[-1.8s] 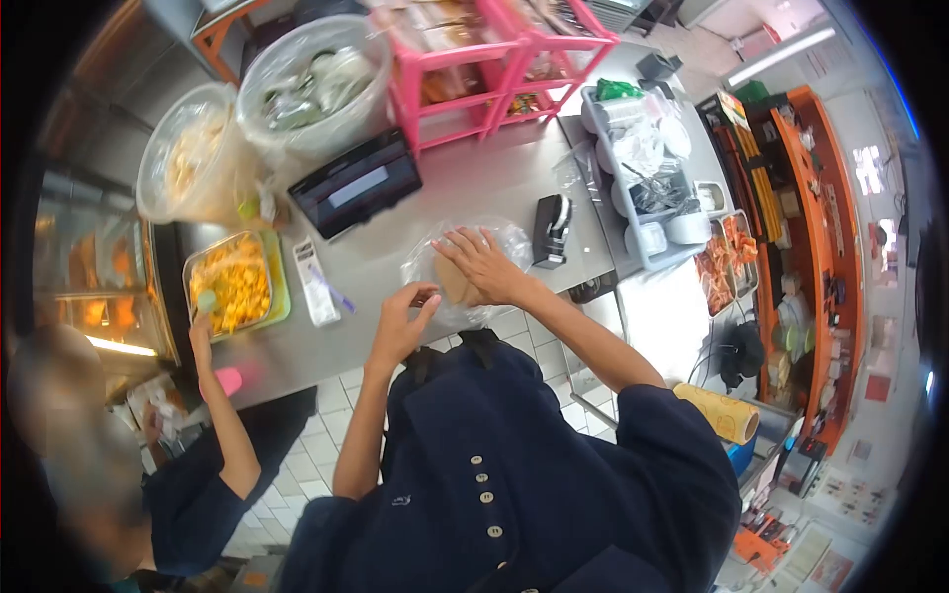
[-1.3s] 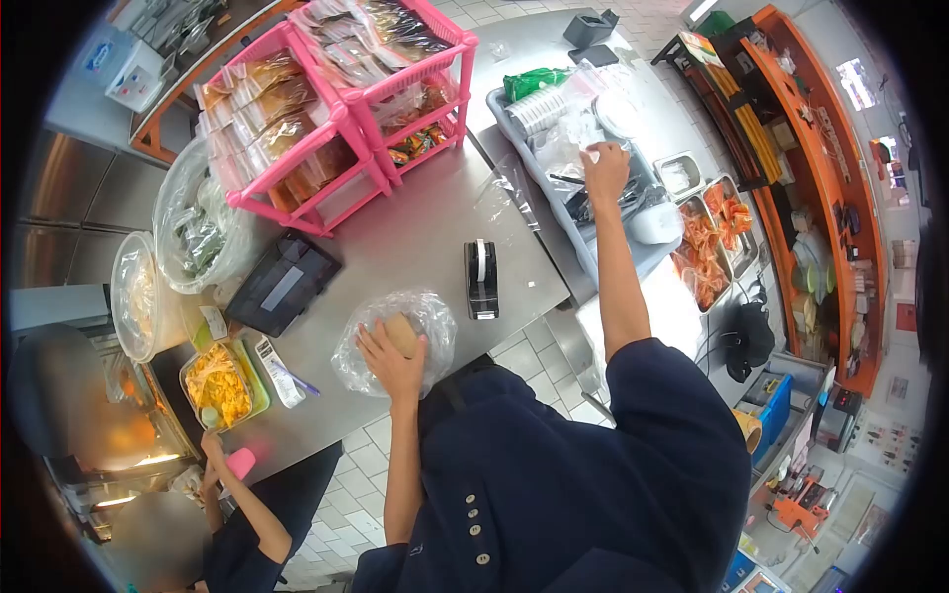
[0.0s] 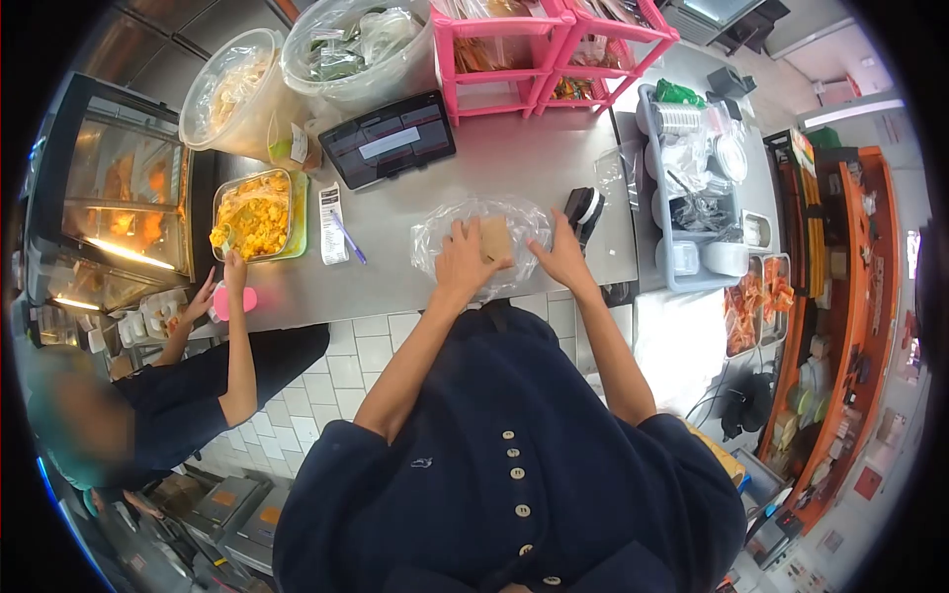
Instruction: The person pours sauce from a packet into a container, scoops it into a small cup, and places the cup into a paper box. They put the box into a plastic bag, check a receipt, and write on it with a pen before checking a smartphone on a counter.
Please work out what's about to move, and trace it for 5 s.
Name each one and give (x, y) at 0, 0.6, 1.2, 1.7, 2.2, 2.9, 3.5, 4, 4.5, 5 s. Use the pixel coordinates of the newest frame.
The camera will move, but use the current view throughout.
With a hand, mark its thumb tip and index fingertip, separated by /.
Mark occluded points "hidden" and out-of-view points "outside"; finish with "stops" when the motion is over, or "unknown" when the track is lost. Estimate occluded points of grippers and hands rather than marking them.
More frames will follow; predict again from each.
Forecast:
small brown paper box: (491, 239) (468, 243) (433, 275) (430, 275) (428, 275) hidden hidden (463, 243) (438, 249) (462, 241)
clear plastic bag: (480, 246) (467, 238) (429, 269) (424, 257) (427, 265) (465, 238) (467, 267) (438, 253) (412, 266) (439, 246)
small metal pan with white contents: (756, 230) (756, 230) (756, 230) (756, 230) (756, 230) (756, 230) (756, 230) (756, 230) (756, 230) (767, 211)
left hand: (505, 263)/(474, 223) (389, 246)/(395, 254) (445, 284)/(406, 230) (449, 274)/(468, 237) (471, 264)/(482, 237) (441, 223)/(445, 206) (466, 243)/(459, 223) (442, 250)/(435, 242) (419, 249)/(408, 240) (446, 250)/(425, 240)
right hand: (533, 237)/(554, 210) (555, 220)/(554, 226) (432, 268)/(431, 252) (391, 303)/(428, 285) (401, 193)/(417, 199) (448, 316)/(447, 300) (742, 309)/(736, 306) (756, 268)/(749, 268) (742, 246)/(742, 255) (772, 233)/(770, 242)

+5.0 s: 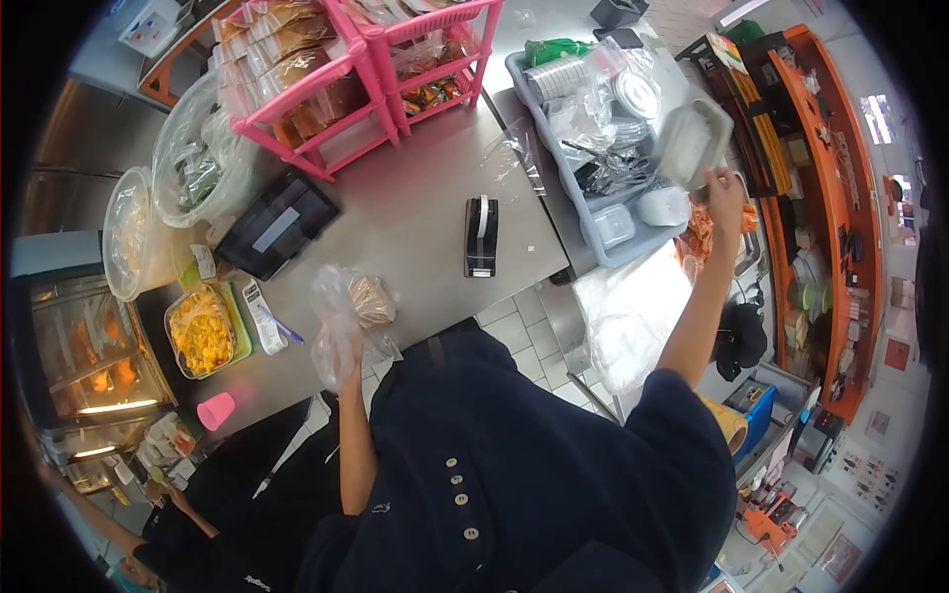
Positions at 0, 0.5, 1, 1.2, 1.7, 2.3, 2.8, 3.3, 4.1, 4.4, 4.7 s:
small brown paper box: (369, 301) (372, 316) (329, 332) (330, 325) (325, 344) hidden hidden (356, 311) (356, 305) (356, 305) (365, 303)
clear plastic bag: (350, 314) (346, 336) (305, 377) (313, 373) (309, 391) (339, 386) (350, 383) (300, 342) (307, 339) (299, 338) (320, 332)
small metal pan with white contents: (692, 144) (537, 217) (540, 209) (541, 216) stops
left hand: (356, 317)/(337, 312) (353, 330)/(339, 312) (343, 335)/(340, 326) (348, 331)/(345, 326) (342, 334)/(345, 330) (356, 332)/(353, 312) (350, 334)/(347, 324) (350, 317)/(354, 316) (349, 315)/(354, 316) (349, 316)/(354, 317) (354, 309)/(357, 310)
right hand: (705, 168)/(706, 177) (558, 234)/(569, 232) (531, 224)/(540, 218) (550, 216)/(557, 209) (547, 224)/(550, 217) (376, 282)/(376, 277) (375, 304)/(370, 304) (358, 319)/(366, 321) (358, 313)/(362, 313) (353, 322)/(361, 320) (362, 299)/(363, 295)

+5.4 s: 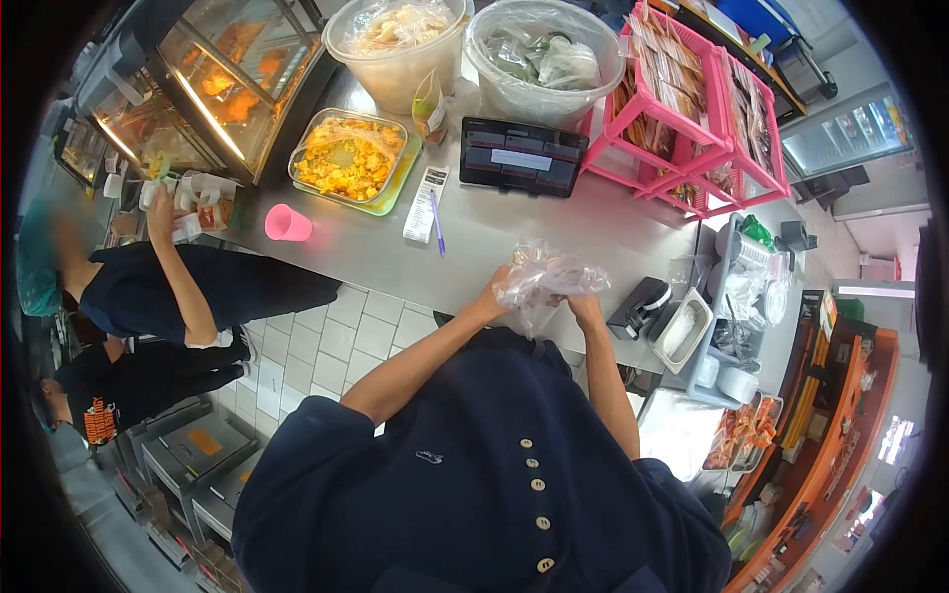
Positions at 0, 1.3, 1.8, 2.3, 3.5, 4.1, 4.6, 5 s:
short printed receipt: (426, 205) (426, 205) (429, 192) (387, 171) (512, 337) (518, 337) (525, 336) (521, 291)
left hand: (533, 289)/(539, 279) (416, 202)/(405, 185) (418, 189)/(410, 164) (380, 171)/(388, 166) (530, 324)/(529, 323) (541, 320)/(538, 316) (541, 332)/(535, 327) (506, 284)/(497, 277)
right hand: (560, 279)/(556, 274) (527, 224)/(547, 186) (526, 214)/(549, 169) (531, 217)/(539, 187) (636, 319)/(631, 323) (601, 334)/(597, 343) (562, 333)/(570, 332) (564, 284)/(570, 281)

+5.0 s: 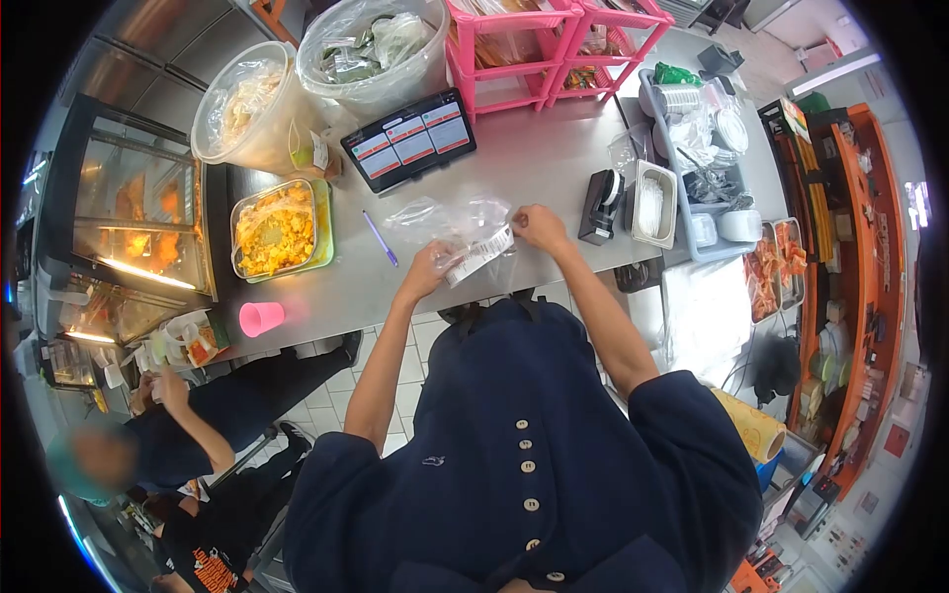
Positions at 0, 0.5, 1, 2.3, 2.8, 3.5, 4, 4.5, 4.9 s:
clear plastic bag: (461, 231) (461, 231) (461, 231) (466, 230) (467, 234) (500, 199) (539, 132) stops
short printed receipt: (480, 255) (499, 269) (471, 261) (495, 223) (499, 211) (533, 196) hidden hidden hidden
clear plastic bag: hidden hidden hidden hidden hidden hidden hidden (707, 315) (567, 286)
left hand: (460, 257)/(450, 255) (511, 267)/(499, 266) (450, 272)/(455, 262) (488, 264)/(479, 253) (487, 258)/(469, 233) (507, 211)/(494, 210) (514, 219)/(510, 216) (435, 283)/(435, 279) (551, 313)/(529, 232)
right hand: (514, 226)/(519, 220) (520, 235)/(521, 230) (500, 239)/(493, 239) (563, 238)/(560, 249) (524, 209)/(540, 222) (636, 292)/(628, 305) (697, 319)/(706, 320) (731, 296)/(729, 303) (595, 255)/(605, 256)

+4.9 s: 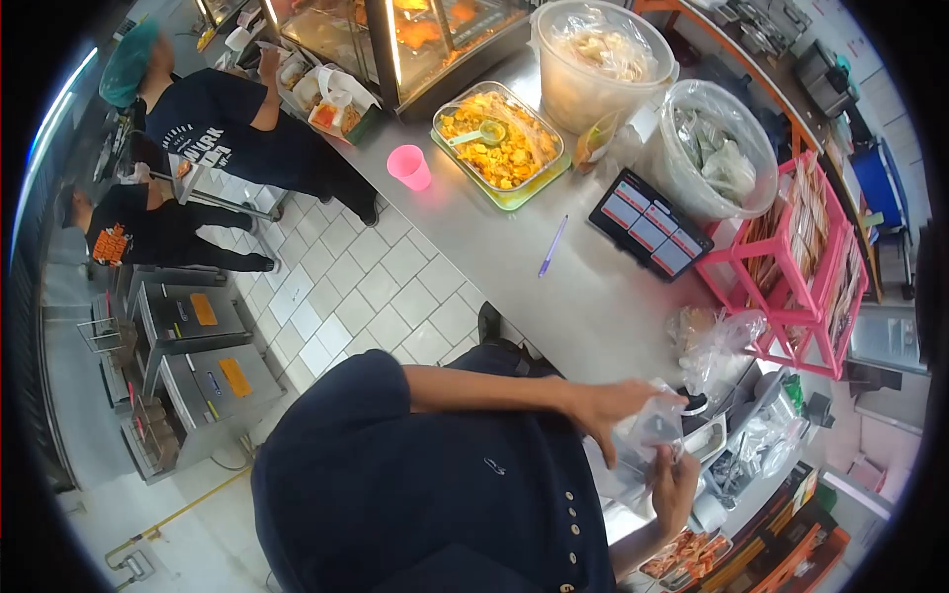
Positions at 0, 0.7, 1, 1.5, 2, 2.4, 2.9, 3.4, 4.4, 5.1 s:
clear plastic bag: (641, 449) (643, 363) (594, 314) (614, 347) (631, 334) (623, 351) (649, 366) (600, 385) (586, 333) (625, 336)
left hand: (621, 455)/(669, 402) (585, 315)/(588, 327) (625, 346)/(619, 340) (609, 350)/(591, 344) (639, 322)/(640, 314) (621, 326)/(660, 314) (678, 342)/(675, 330) (563, 364)/(577, 355) (567, 304)/(560, 305) (409, 200)/(393, 171)
right hand: (671, 452)/(668, 455) (729, 378)/(726, 366) (629, 361)/(644, 346) (671, 360)/(675, 368) (668, 376)/(681, 369) (686, 389)/(684, 383) (730, 385)/(744, 376) (627, 449)/(633, 437) (609, 370)/(643, 320) (408, 188)/(436, 135)

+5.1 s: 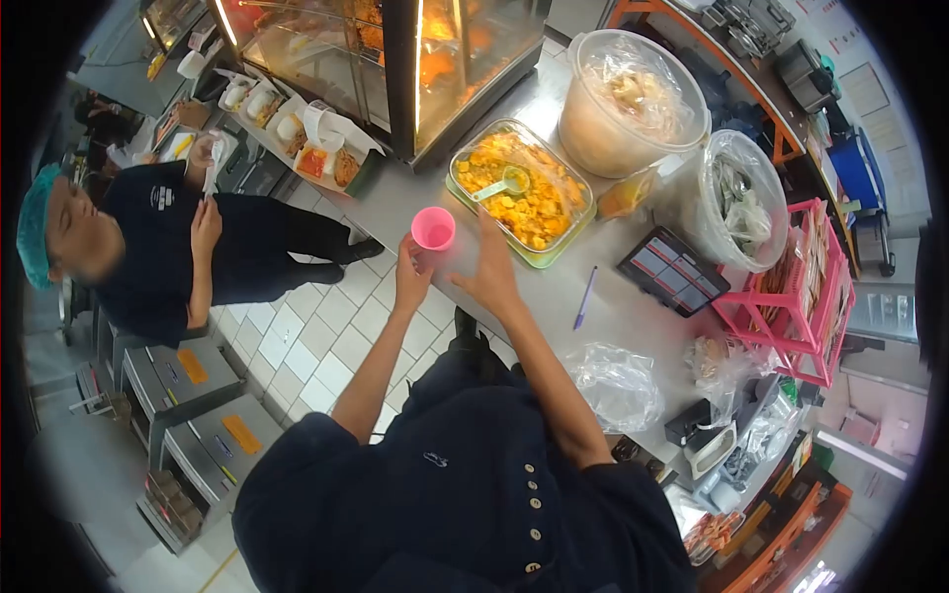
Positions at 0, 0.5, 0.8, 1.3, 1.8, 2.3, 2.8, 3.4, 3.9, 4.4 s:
pink plastic cup: (432, 236) (528, 269) (674, 442) (642, 582) (636, 572) (636, 572) hidden hidden hidden hidden
open meal box with chicken and rice: (335, 163) (335, 163) (335, 163) (335, 163) (335, 163) (335, 163) (335, 163) (336, 164) (361, 197) (445, 249)
open meal box with chicken and rice: (292, 130) (292, 130) (292, 130) (292, 130) (292, 130) (292, 130) (292, 130) (293, 126) (315, 138) (387, 187)
long printed receipt: (325, 125) (325, 125) (325, 125) (325, 125) (325, 125) (325, 125) (325, 125) (325, 125) (351, 162) (614, 286)
left hand: (433, 264)/(411, 233) (468, 295)/(468, 293) (548, 388)/(561, 351) (619, 360)/(613, 339) (601, 362)/(595, 338) (360, 233)/(361, 233) (304, 150)/(297, 142) (317, 147)/(316, 143) (340, 171)/(340, 164) (420, 218)/(416, 212)
right hand: (451, 270)/(482, 210) (499, 287)/(559, 244) (652, 434)/(691, 462) (641, 574)/outside (653, 554)/(647, 563) (716, 494)/(720, 499) (378, 236)/(377, 225) (329, 169)/(337, 162) (344, 187)/(340, 177) (610, 291)/(630, 272)

